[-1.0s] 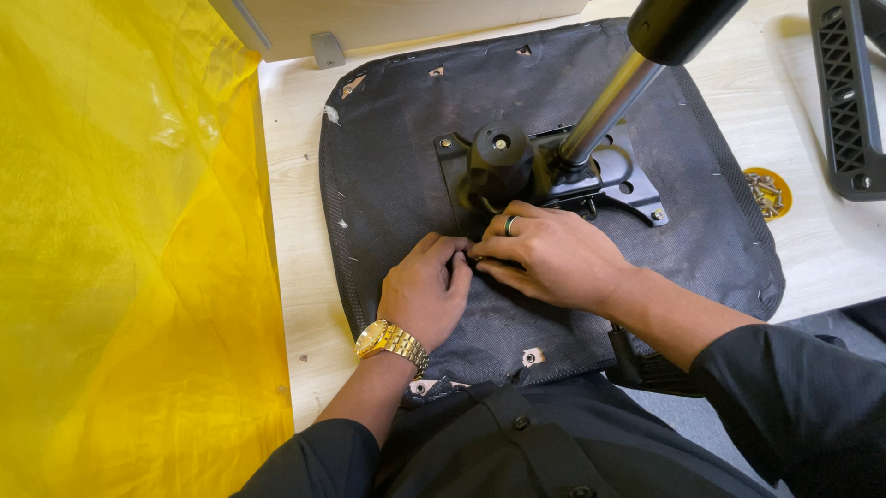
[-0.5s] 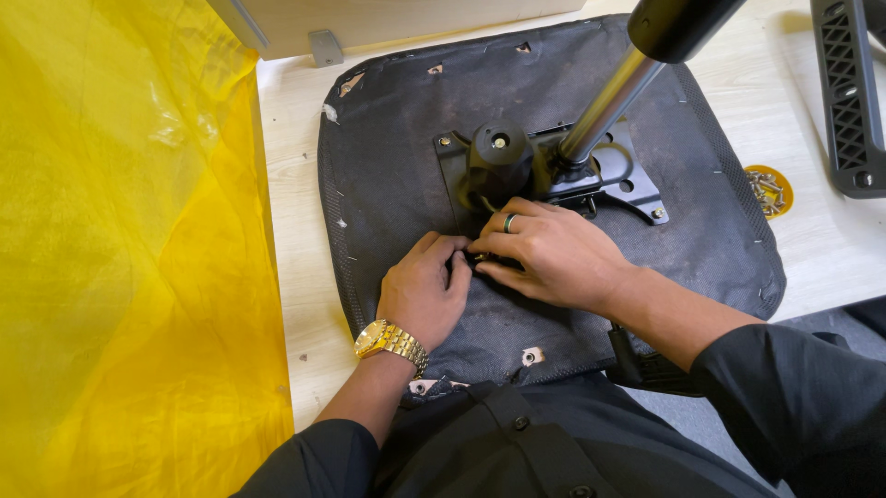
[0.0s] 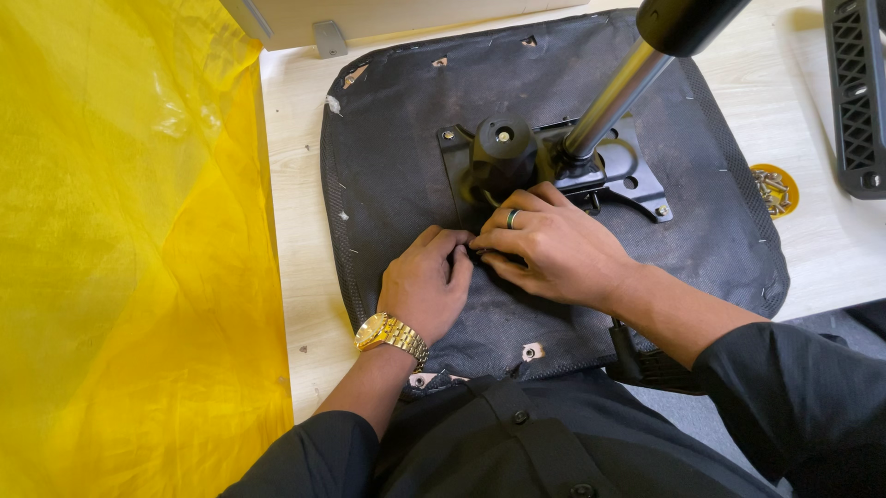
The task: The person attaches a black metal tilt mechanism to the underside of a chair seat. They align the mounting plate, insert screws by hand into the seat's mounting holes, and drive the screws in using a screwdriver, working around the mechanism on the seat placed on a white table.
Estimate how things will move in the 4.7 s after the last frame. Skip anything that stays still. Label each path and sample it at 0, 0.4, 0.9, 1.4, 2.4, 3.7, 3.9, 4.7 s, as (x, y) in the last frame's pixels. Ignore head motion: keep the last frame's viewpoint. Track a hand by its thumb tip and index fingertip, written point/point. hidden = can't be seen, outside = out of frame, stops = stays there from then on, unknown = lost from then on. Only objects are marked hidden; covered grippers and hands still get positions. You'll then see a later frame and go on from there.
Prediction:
left hand: (462, 248)/(468, 241) (463, 248)/(470, 242) (466, 253)/(470, 244) (476, 270)/(474, 245) (479, 262)/(470, 244) stops

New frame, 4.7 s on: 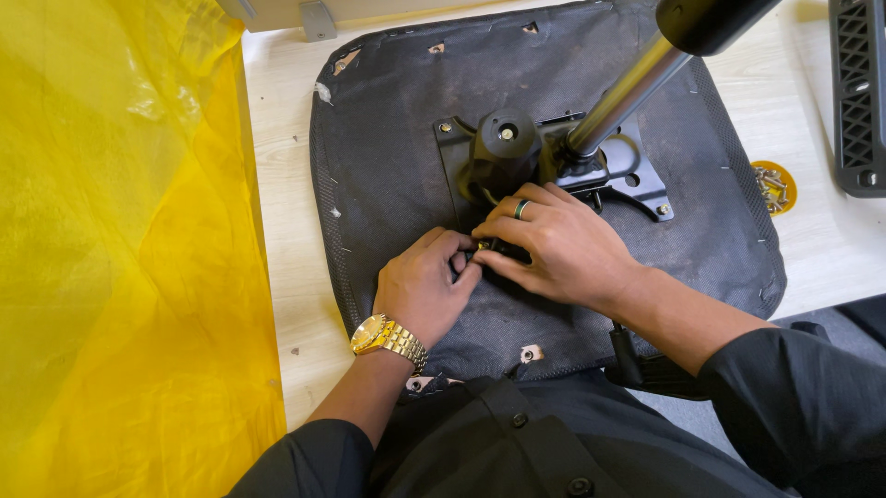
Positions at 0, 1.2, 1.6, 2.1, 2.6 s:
right hand: (485, 261)/(485, 237) (485, 268)/(483, 240) (485, 268)/(483, 239) (486, 263)/(478, 243) (502, 238)/(486, 219)

